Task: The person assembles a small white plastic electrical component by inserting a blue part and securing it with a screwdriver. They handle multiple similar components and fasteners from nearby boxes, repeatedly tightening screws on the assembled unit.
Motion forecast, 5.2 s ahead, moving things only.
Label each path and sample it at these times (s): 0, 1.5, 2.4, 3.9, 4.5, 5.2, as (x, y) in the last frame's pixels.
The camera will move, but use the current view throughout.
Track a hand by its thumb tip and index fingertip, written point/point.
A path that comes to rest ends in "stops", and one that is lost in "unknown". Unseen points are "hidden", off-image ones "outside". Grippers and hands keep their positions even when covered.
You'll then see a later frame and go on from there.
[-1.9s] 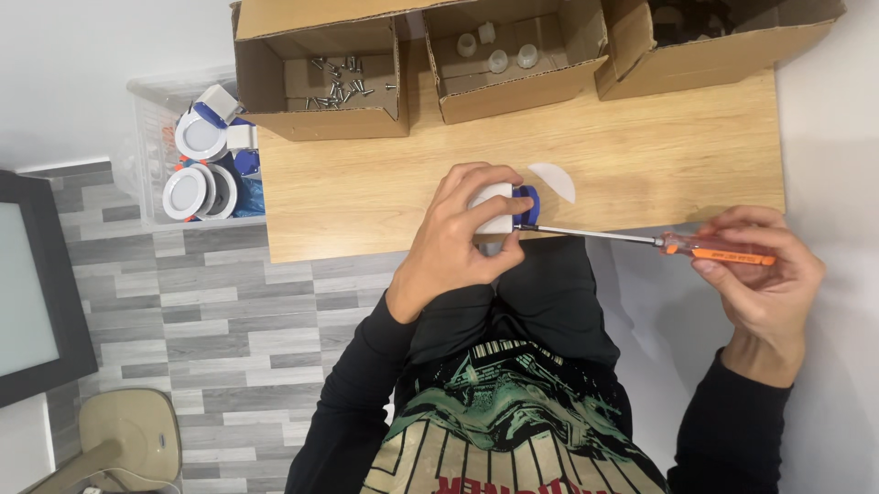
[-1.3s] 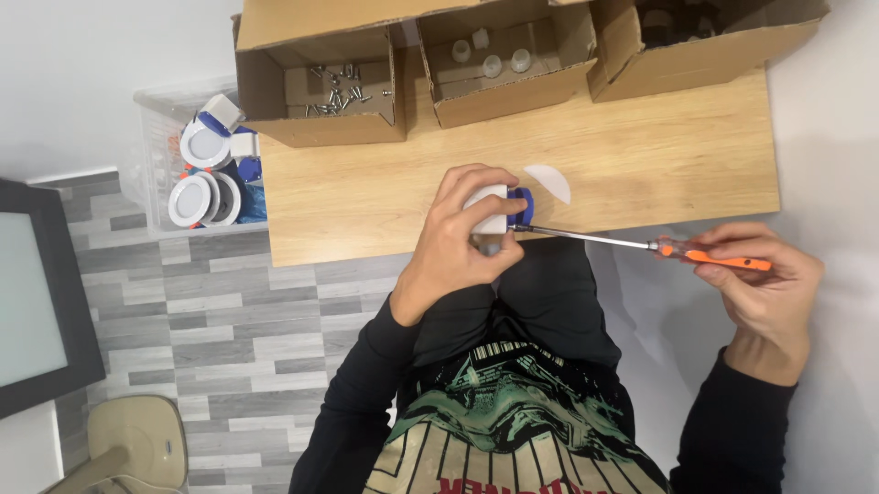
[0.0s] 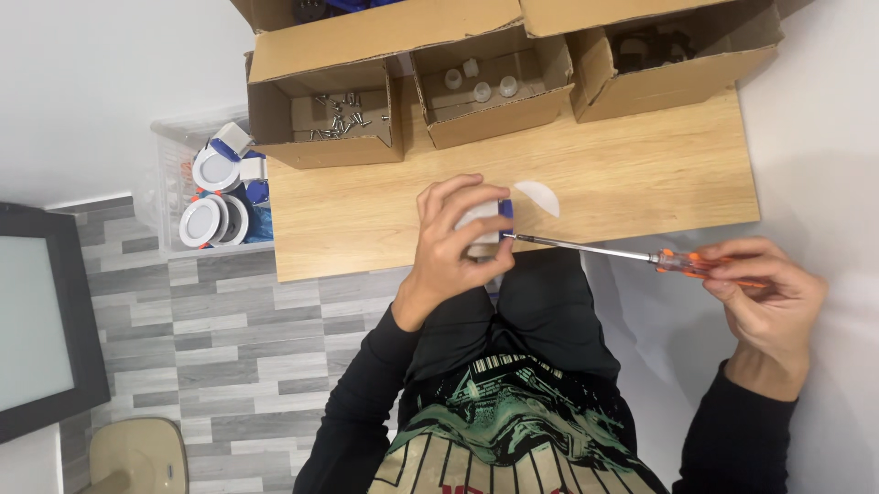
orange-handled screwdriver: (654, 258) (662, 243) (642, 251) (632, 254) stops
left hand: (510, 233)/(509, 229) (521, 256)/(505, 210) (516, 252)/(509, 226) (512, 246)/(516, 227) stops
right hand: (706, 278)/(716, 274) (746, 252)/(736, 243) (722, 254)/(711, 245) (672, 282)/(688, 256) (686, 270)/(684, 244) (693, 238)/(678, 239)

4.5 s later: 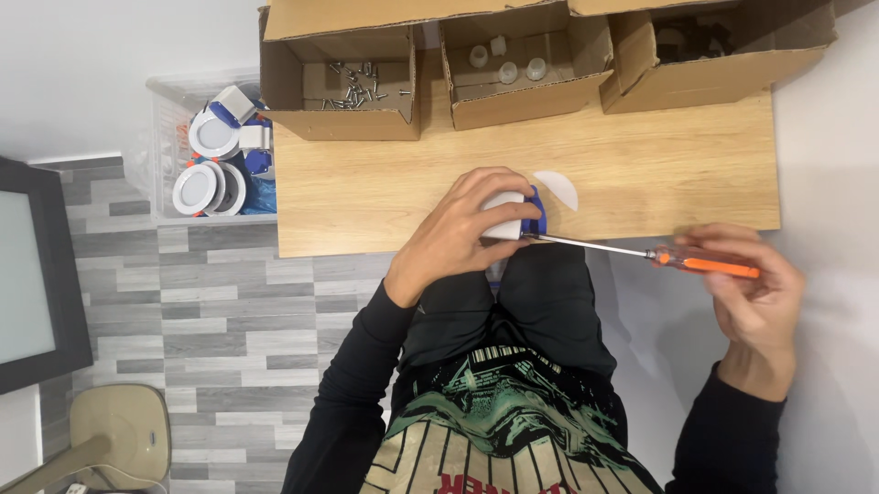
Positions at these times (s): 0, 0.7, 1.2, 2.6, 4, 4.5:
right hand: (707, 275)/(707, 248) (714, 242)/(697, 242) (715, 237)/(693, 248) (710, 266)/(736, 251) (714, 264)/(737, 248) (717, 261)/(723, 251)

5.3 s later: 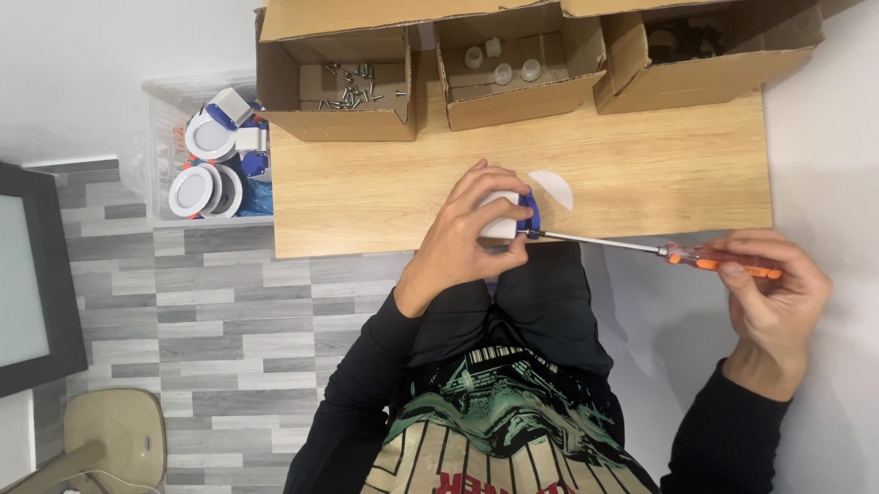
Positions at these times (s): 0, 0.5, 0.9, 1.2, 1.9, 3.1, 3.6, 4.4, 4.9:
orange-handled screwdriver: (662, 251) (671, 248) (679, 212) (670, 190) (631, 167) (619, 156) stops
white plastic socket housing: (499, 214) (500, 209) (495, 212) (495, 212) (493, 214) (493, 188) stops
blue and black socket insert: (529, 213) (526, 204) (526, 211) (526, 211) (519, 217) (504, 329) (598, 309) hidden hidden
left hand: (519, 232)/(526, 221) (534, 225)/(532, 221) (407, 119)/(401, 127) (417, 112)/(395, 124) (537, 250)/(526, 184) (528, 371)/(526, 321) (480, 335)/(466, 289) (404, 282)/(402, 279) (402, 292)/(405, 288)
right hand: (723, 260)/(735, 249) (740, 267)/(743, 258) (739, 233)/(747, 231) (723, 205)/(731, 200) (661, 190)/(671, 181) (545, 313)/(533, 283) (587, 317)/(596, 284) (600, 303)/(585, 300) (618, 293)/(611, 277)

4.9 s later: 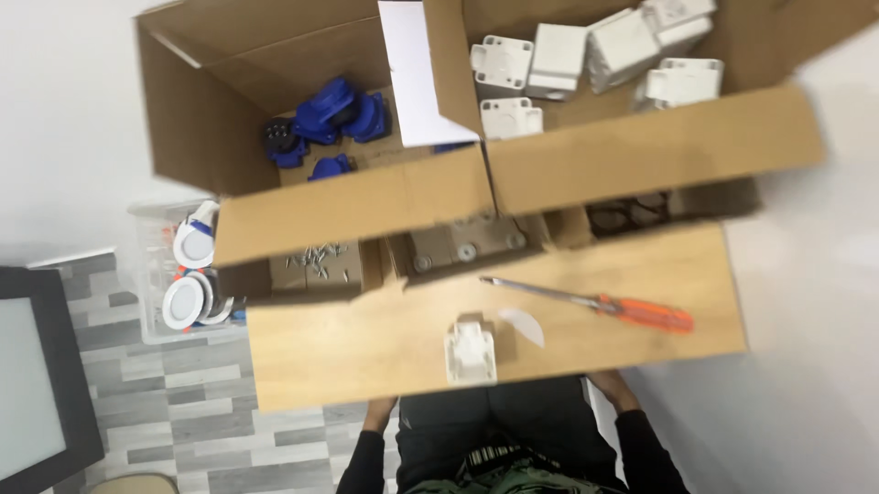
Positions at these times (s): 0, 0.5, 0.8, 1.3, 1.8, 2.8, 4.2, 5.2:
orange-handled screwdriver: (596, 303) (596, 303) (596, 303) (596, 303) (596, 303) (596, 303) (601, 322) (524, 342)
blue and black socket insert: hidden (514, 357) (487, 345) (490, 336) (502, 327) (473, 333) (477, 253) (465, 259)
black rubber gasket: hidden hidden hidden (495, 337) (509, 330) (597, 215) hidden hidden
left hand: (396, 364)/(398, 360) (502, 361)/(509, 342) (492, 350)/(497, 327) (490, 331)/(503, 332) (501, 318)/(503, 315) (467, 316)/(495, 332) (505, 287)/(487, 234) (489, 258)/(474, 244)
right hand: (585, 353)/(579, 339) (504, 363)/(504, 332) (501, 364)/(489, 330) (501, 348)/(499, 339) (519, 323)/(509, 314) (642, 206)/(626, 221) (573, 292)/(565, 274) (525, 326)/(507, 293)

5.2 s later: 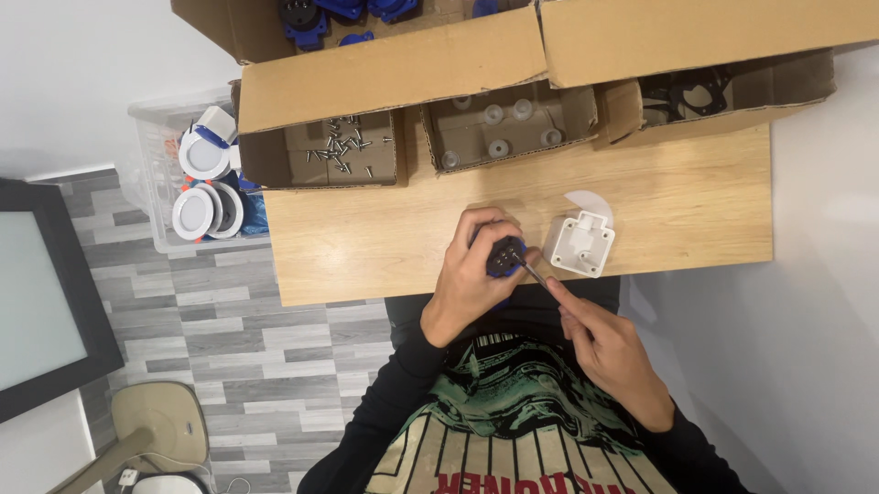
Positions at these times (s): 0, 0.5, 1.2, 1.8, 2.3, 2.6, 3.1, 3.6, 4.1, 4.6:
orange-handled screwdriver: (552, 290) (561, 322) (550, 287) (549, 284) (549, 288) (545, 308) stops
right hand: (571, 318)/(553, 282) (566, 319)/(540, 290) (569, 303)/(543, 277) (569, 308)/(546, 278) (574, 303)/(539, 275) (550, 318)/(530, 287) stops

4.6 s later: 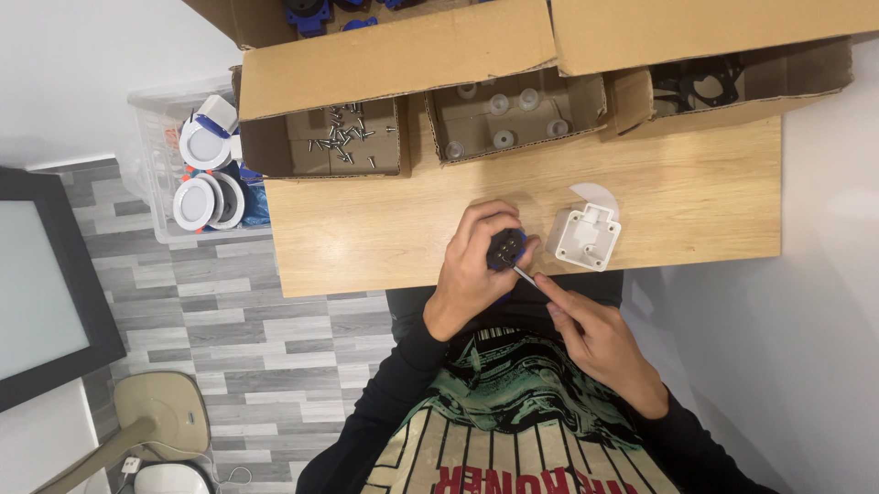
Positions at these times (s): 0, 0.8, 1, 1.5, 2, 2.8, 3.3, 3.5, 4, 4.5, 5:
orange-handled screwdriver: (549, 296) (554, 289) (550, 287) (551, 285) (552, 288) (548, 284) (551, 283) (552, 283) (554, 292) (596, 308) (702, 193)
blue and black socket insert: (505, 248) (498, 245) (502, 246) (505, 246) (507, 248) (500, 242) (493, 240) (495, 241) (496, 241) (493, 224) (485, 235)
left hand: (537, 238)/(519, 221) (531, 234)/(510, 217) (534, 235)/(515, 220) (534, 236)/(518, 219) (533, 238)/(521, 221) (523, 228)/(507, 215) (525, 227)/(500, 211) (529, 230)/(504, 213) (530, 231)/(506, 214) (513, 238)/(488, 188) (500, 247)/(492, 212)
right hand: (553, 307)/(535, 277) (565, 304)/(544, 276) (563, 301)/(540, 272) (567, 296)/(543, 272) (566, 300)/(540, 275) (556, 296)/(537, 267) (559, 293)/(543, 265) (559, 293)/(542, 264) (556, 295)/(538, 269) (592, 309)/(573, 288) (719, 201)/(670, 175)

